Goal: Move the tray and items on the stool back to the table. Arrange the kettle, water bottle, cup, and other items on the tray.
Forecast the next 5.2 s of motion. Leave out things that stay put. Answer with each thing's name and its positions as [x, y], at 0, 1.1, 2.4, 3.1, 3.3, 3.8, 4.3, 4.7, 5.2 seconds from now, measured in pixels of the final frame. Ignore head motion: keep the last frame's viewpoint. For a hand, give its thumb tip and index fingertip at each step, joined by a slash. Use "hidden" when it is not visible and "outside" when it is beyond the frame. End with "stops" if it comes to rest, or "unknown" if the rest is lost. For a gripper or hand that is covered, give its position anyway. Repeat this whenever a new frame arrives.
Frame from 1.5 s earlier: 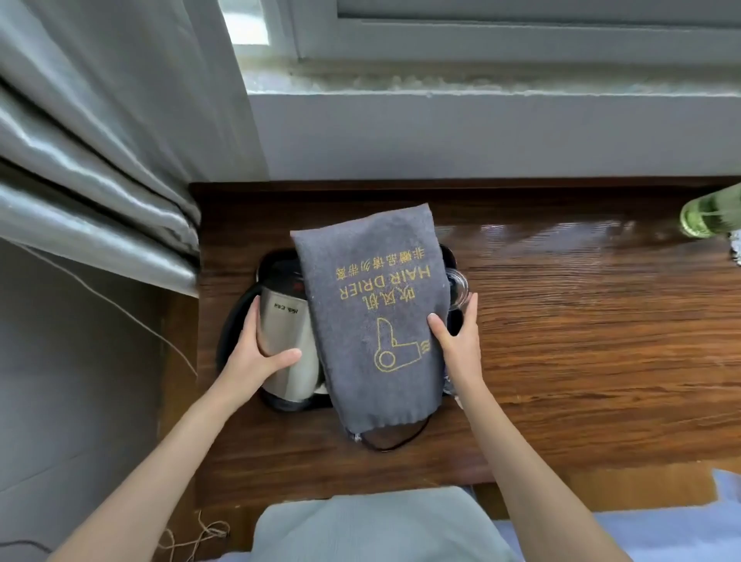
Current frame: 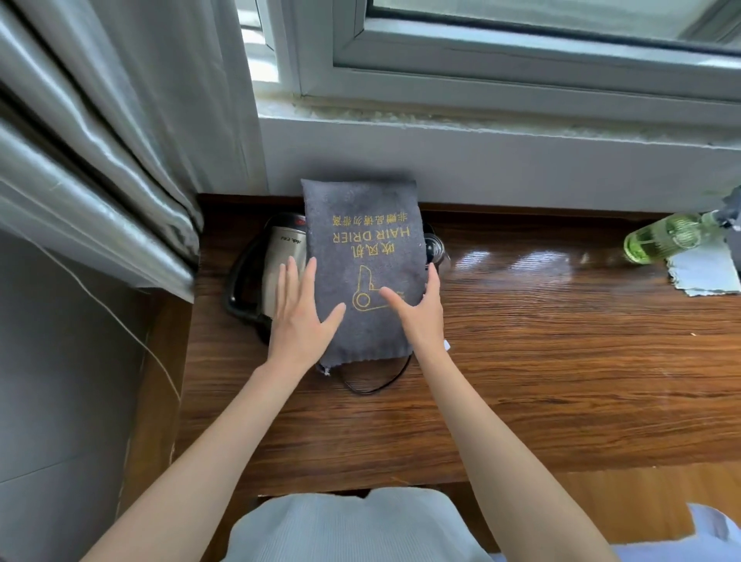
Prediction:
gray hair dryer bag: [364, 269] [395, 310] [508, 324] stops
black hair dryer: hidden [374, 242] [404, 238] [453, 233] [548, 233] [541, 311] stops
left hand: [342, 301]/[307, 254] [371, 316]/[386, 298] [404, 265]/[367, 236] [465, 288]/[419, 227] [559, 294]/[511, 225] [543, 366]/[526, 316] [517, 365]/[501, 323] [398, 357]/[387, 319] [305, 319]/[303, 285]
right hand: [383, 287]/[432, 264] [410, 321]/[410, 329] [389, 264]/[418, 242] [449, 263]/[477, 222] [551, 266]/[582, 219] [551, 331]/[562, 309] [548, 325]/[566, 304] [448, 315]/[458, 290] [417, 288]/[418, 288]

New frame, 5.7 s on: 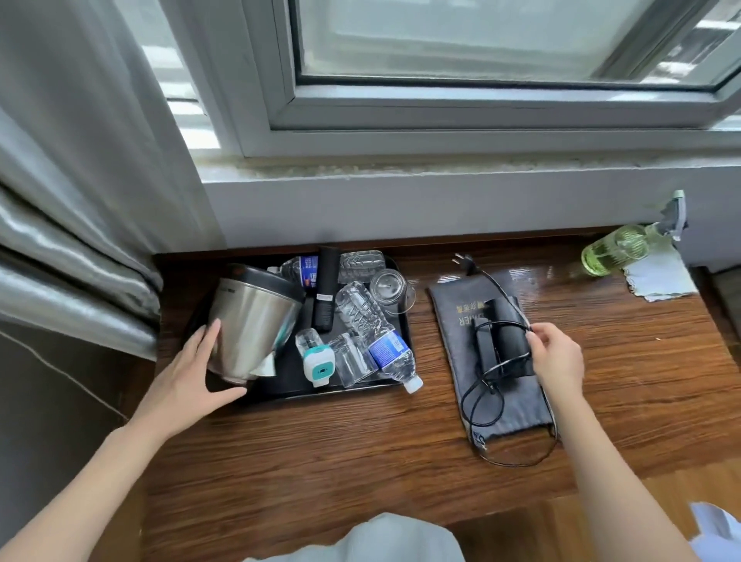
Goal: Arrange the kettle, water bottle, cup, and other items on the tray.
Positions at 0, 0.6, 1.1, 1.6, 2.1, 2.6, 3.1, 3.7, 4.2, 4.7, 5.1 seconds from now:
steel electric kettle: [251, 324] [263, 329] [245, 330] [252, 350] [259, 319] [276, 314] stops
clear drinking glass: [352, 358] [352, 358] [352, 358] [352, 358] [352, 358] [352, 358] [366, 356] [370, 430] [359, 440] [359, 439] [363, 433]
clear drinking glass: [391, 290] [391, 290] [391, 290] [391, 290] [391, 290] [389, 288] [379, 290] [435, 396] [412, 441] [411, 433] [411, 433]
left hand: [246, 389]/[212, 316] [254, 401]/[208, 323] [264, 405]/[196, 341] [246, 352]/[218, 313] [246, 310]/[222, 284] [296, 328]/[286, 296] [375, 374]/[361, 326] [387, 448]/[375, 389] [375, 462]/[364, 402] [380, 453]/[361, 394] [356, 371]/[343, 338]
right hand: [530, 335]/[531, 332] [398, 339]/[413, 303] [244, 384]/[263, 321] [250, 322]/[261, 295] [256, 283]/[269, 263] [385, 299]/[392, 268] [384, 307]/[378, 268] [433, 418]/[433, 362] [407, 461]/[404, 407] [411, 427]/[419, 376] [385, 367]/[400, 325]

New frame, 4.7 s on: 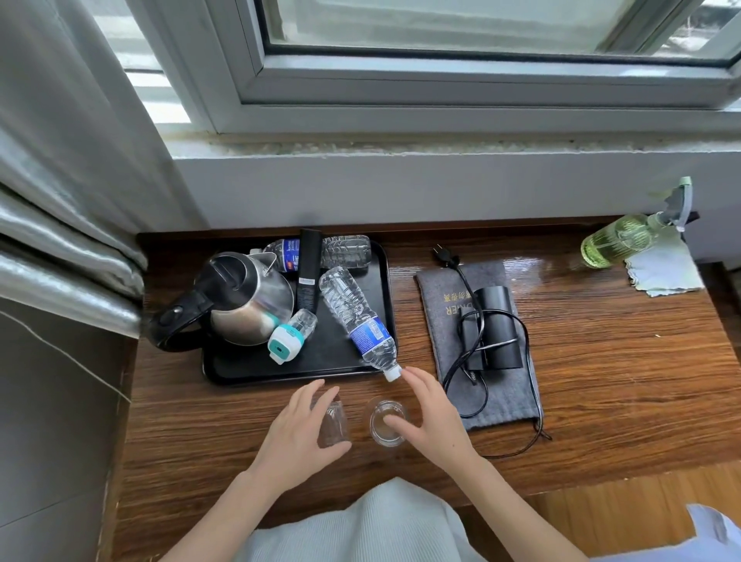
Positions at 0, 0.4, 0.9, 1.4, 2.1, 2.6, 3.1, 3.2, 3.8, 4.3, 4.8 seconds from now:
blue-label water bottle: [360, 323] [357, 317] [353, 313] [354, 314] [353, 314] [354, 314] [357, 314] [358, 314] [394, 289] [379, 262] [377, 249]
blue-label water bottle: [322, 253] [322, 253] [322, 253] [322, 253] [322, 253] [322, 253] [325, 251] [326, 252] [329, 255] [329, 245] [328, 235]
black remote control: [309, 270] [309, 270] [314, 248] [325, 256] [277, 428] [268, 434] stops
left hand: [352, 439]/[337, 380] [332, 357]/[321, 323] [324, 276]/[295, 229] [326, 276]/[314, 239] [250, 479]/[267, 430] [316, 294]/[313, 269] [299, 270]/[302, 245] [296, 269]/[297, 244] [302, 261]/[307, 235] [318, 232]/[321, 212] [336, 230]/[331, 197]
right hand: [384, 415]/[397, 365] [363, 354]/[382, 312] [360, 345]/[371, 301] [358, 344]/[371, 300] [356, 354]/[377, 304] [360, 353]/[378, 308] [363, 350]/[382, 306] [366, 349]/[384, 309] [408, 302]/[419, 262] [376, 254]/[389, 199] [366, 235]/[382, 210]

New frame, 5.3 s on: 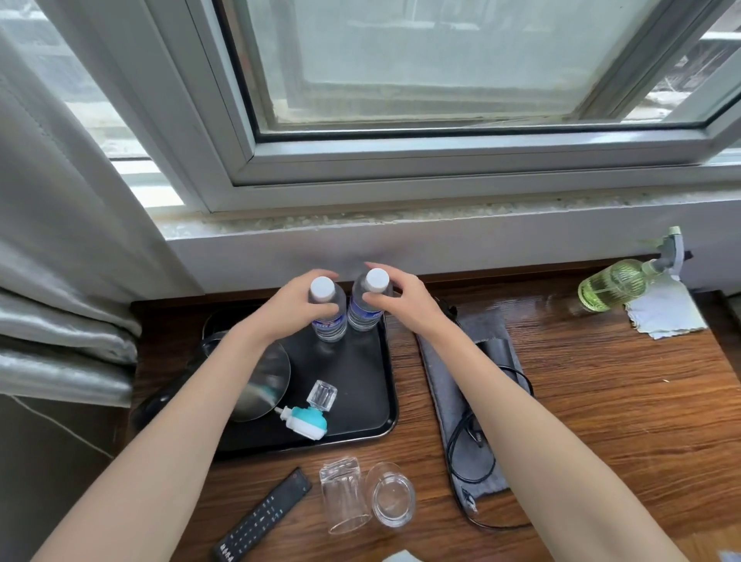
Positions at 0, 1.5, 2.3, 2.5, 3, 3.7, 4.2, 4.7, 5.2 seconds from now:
steel electric kettle: [259, 380] [259, 380] [259, 380] [259, 380] [259, 380] [259, 380] [259, 380] [259, 380] [219, 381]
left hand: [337, 308]/[339, 279] [331, 293]/[334, 269] [329, 299]/[330, 269] [329, 301]/[330, 270] [330, 304]/[333, 272] [327, 308]/[336, 277] [328, 305]/[329, 267] [270, 341]/[260, 285] [193, 413]/[172, 361]
right hand: [363, 297]/[365, 264] [356, 302]/[367, 269] [352, 300]/[366, 267] [353, 301]/[365, 269] [359, 296]/[364, 268] [359, 300]/[365, 269] [358, 298]/[363, 265] [370, 316]/[384, 285] [220, 399]/[229, 341]

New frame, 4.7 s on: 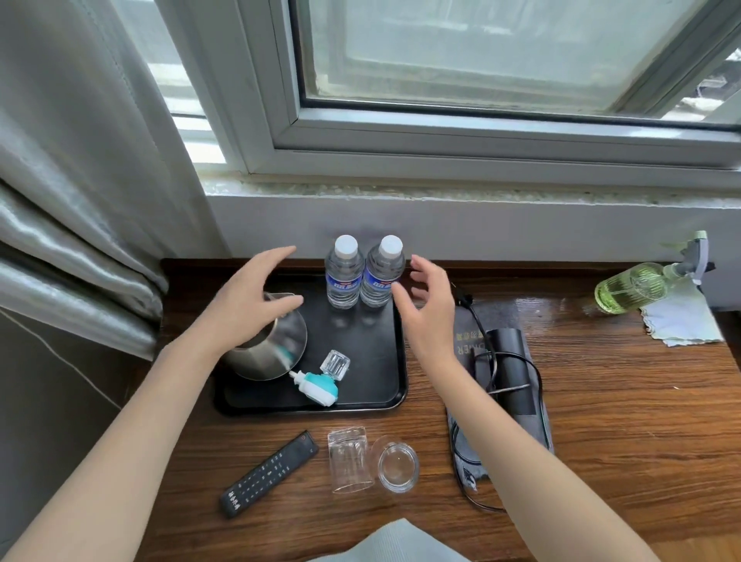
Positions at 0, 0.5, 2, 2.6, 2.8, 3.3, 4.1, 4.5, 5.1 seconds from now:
steel electric kettle: [266, 342] [250, 332] [268, 304] stops
clear drinking glass: [396, 465] [396, 465] [396, 465] [396, 465] [396, 465] [396, 465] [396, 465] [395, 465] [395, 445]
white and teal plug-in mosquito repeller: [320, 385] [320, 385] [323, 388] [414, 322] [428, 298] [414, 284] stops
left hand: [298, 299]/[293, 246] [220, 360]/[205, 310] [314, 407]/[318, 362] [415, 327]/[411, 328] [432, 301]/[431, 305] [420, 290]/[403, 272] [381, 358]/[374, 331] [363, 462]/[350, 415] [373, 458]/[357, 421]
right hand: [395, 286]/[411, 258] [246, 350]/[258, 298] [331, 405]/[322, 368] [427, 316]/[436, 298] [437, 299]/[442, 285] [424, 282]/[427, 272] [448, 340]/[449, 324] [391, 496]/[390, 426] [388, 467]/[393, 410]

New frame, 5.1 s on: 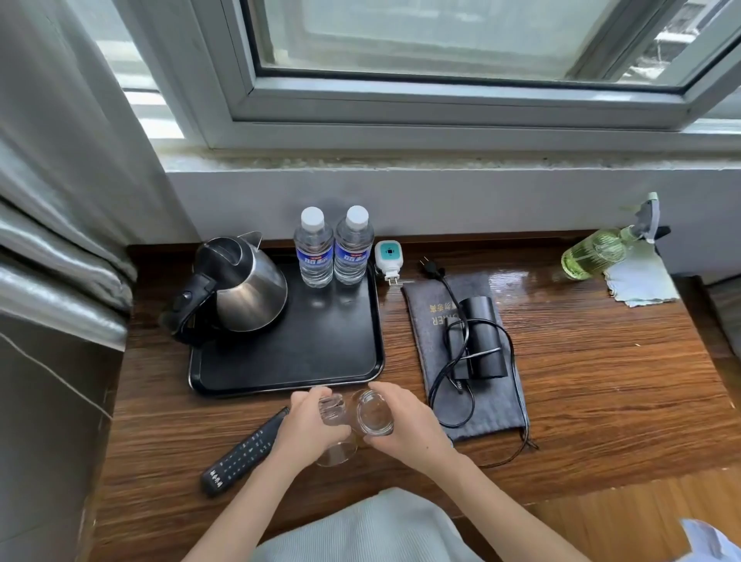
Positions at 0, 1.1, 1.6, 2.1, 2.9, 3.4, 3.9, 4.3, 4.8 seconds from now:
clear drinking glass: [335, 426] [307, 343] [310, 347] [316, 329] [317, 304] stops
clear drinking glass: [373, 414] [353, 325] [350, 338] [349, 317] [353, 300] stops
black remote control: [247, 452] [247, 452] [247, 452] [247, 452] [247, 452] [247, 452] [258, 435] [245, 441] [325, 356]
left hand: [351, 426]/[334, 393] [315, 356]/[298, 326] [319, 363]/[289, 311] [331, 338]/[306, 293] [330, 316]/[305, 280] [323, 326]/[300, 281] [274, 464]/[258, 419] [235, 501]/[229, 463] [306, 403]/[307, 366]
right hand: [366, 433]/[368, 379] [349, 338]/[370, 308] [345, 357]/[367, 305] [337, 330]/[361, 286] [342, 316]/[365, 275] [347, 321]/[375, 275] [352, 388]/[355, 353] [291, 433]/[270, 410] [360, 380]/[357, 354]

